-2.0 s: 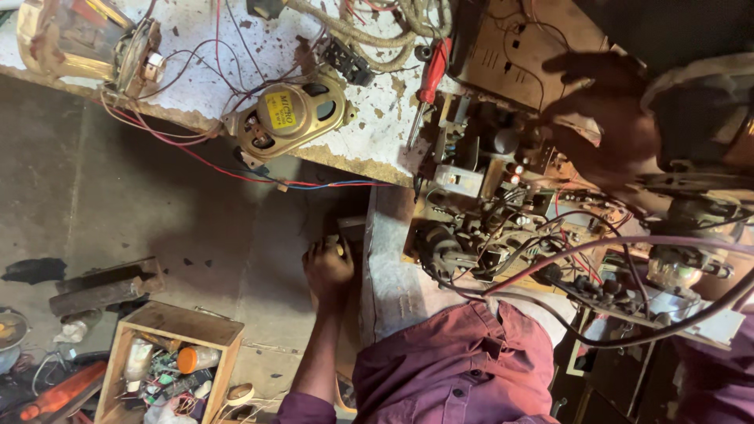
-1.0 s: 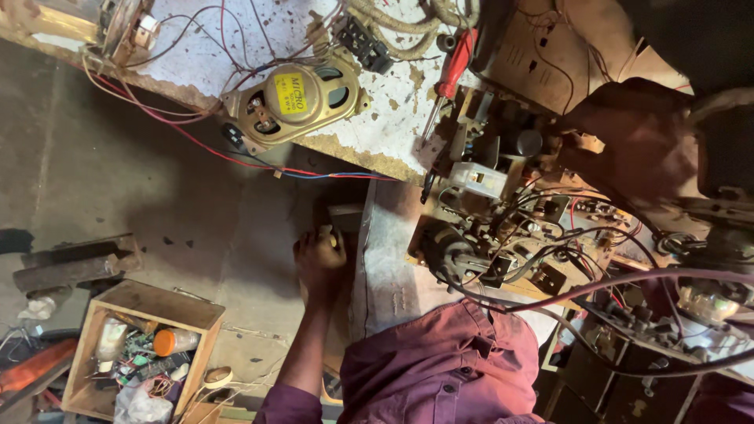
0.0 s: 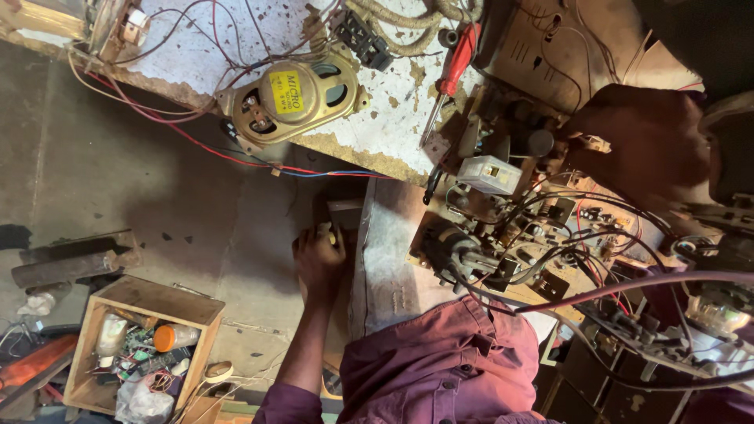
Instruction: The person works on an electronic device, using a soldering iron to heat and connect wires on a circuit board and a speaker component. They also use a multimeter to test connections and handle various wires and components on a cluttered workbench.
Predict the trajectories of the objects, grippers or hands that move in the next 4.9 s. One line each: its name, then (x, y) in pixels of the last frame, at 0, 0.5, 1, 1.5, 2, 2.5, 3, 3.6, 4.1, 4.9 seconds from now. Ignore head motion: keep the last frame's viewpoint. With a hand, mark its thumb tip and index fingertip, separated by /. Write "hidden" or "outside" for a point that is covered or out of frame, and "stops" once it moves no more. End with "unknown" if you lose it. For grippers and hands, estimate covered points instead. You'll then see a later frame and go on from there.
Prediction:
brown circuit board: (534, 210) (534, 210) (534, 210) (534, 210) (534, 208) (604, 220) (589, 201) (589, 201) (573, 200) (550, 218)
twisted blue and white wire: hidden hidden hidden hidden hidden hidden (450, 195) (379, 209) (375, 206) (363, 226)
left hand: (338, 225)/(332, 228) (340, 227)/(333, 233) (343, 228)/(333, 228) (337, 221)/(329, 216) (388, 243)/(390, 237) (498, 331)/(483, 303) (456, 211)/(441, 178) (376, 156)/(377, 155) (377, 134)/(372, 124) (344, 170)/(354, 144)
right hand: (567, 157)/(564, 130) (565, 159)/(572, 129) (570, 149)/(565, 132) (587, 143)/(598, 122) (548, 302)/(584, 279) (702, 273)/(716, 258) (678, 282)/(694, 267) (675, 276)/(693, 261) (653, 272)/(667, 252) (391, 234)/(405, 206)

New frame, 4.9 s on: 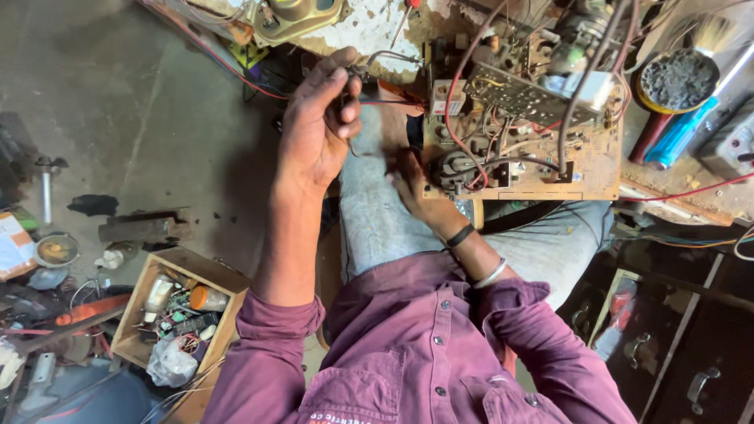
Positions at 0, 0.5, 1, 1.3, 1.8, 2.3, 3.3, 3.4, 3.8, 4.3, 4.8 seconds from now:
twisted blue and white wire: (359, 153) (349, 264) (286, 210) (350, 223) (271, 209) (392, 212) (546, 235) (549, 235) (549, 237) (551, 249) (559, 254)
left hand: (334, 77)/(346, 61) (326, 242)/(339, 227) (110, 170)/(145, 169) (291, 180)/(245, 170) (109, 178)/(121, 205) (415, 226)/(405, 221) (533, 258)/(537, 238) (531, 255)/(537, 244) (525, 259)/(529, 250) (537, 268)/(546, 253) (550, 278)/(554, 277)
right hand: (391, 179)/(405, 152) (347, 241)/(334, 214) (415, 233)/(421, 231) (402, 233)/(400, 226) (424, 237)/(428, 231) (417, 256)/(418, 248) (524, 267)/(519, 268) (526, 269)/(519, 268) (541, 267)/(533, 263) (550, 283)/(529, 295) (552, 296)/(540, 317)

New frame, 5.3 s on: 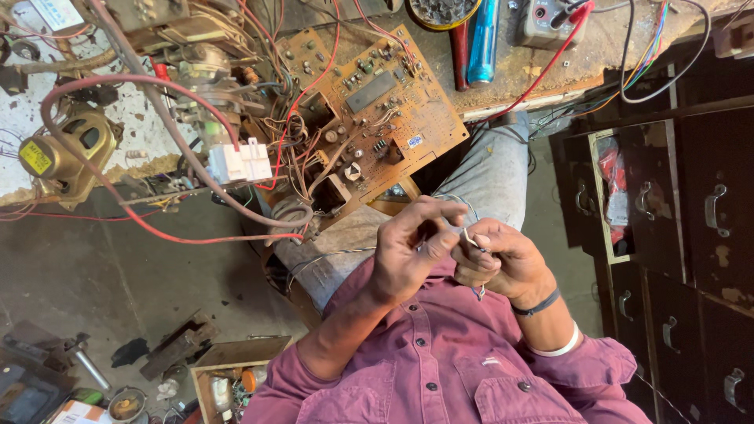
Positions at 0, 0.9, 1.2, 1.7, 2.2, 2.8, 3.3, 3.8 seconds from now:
twisted blue and white wire: (462, 200) (481, 204) (600, 204) (583, 188) (576, 194) (575, 203) (577, 196) (581, 191)
left hand: (450, 234)/(459, 216) (460, 250)/(465, 223) (453, 241)/(462, 218) (446, 239)/(456, 226) (451, 239)/(461, 225) stops
right hand: (485, 236)/(493, 262) (510, 240)/(503, 235) outside (748, 69)/(738, 67) (749, 72)/(736, 72) (749, 77)/(743, 86) outside/(745, 79) outside/(746, 68)

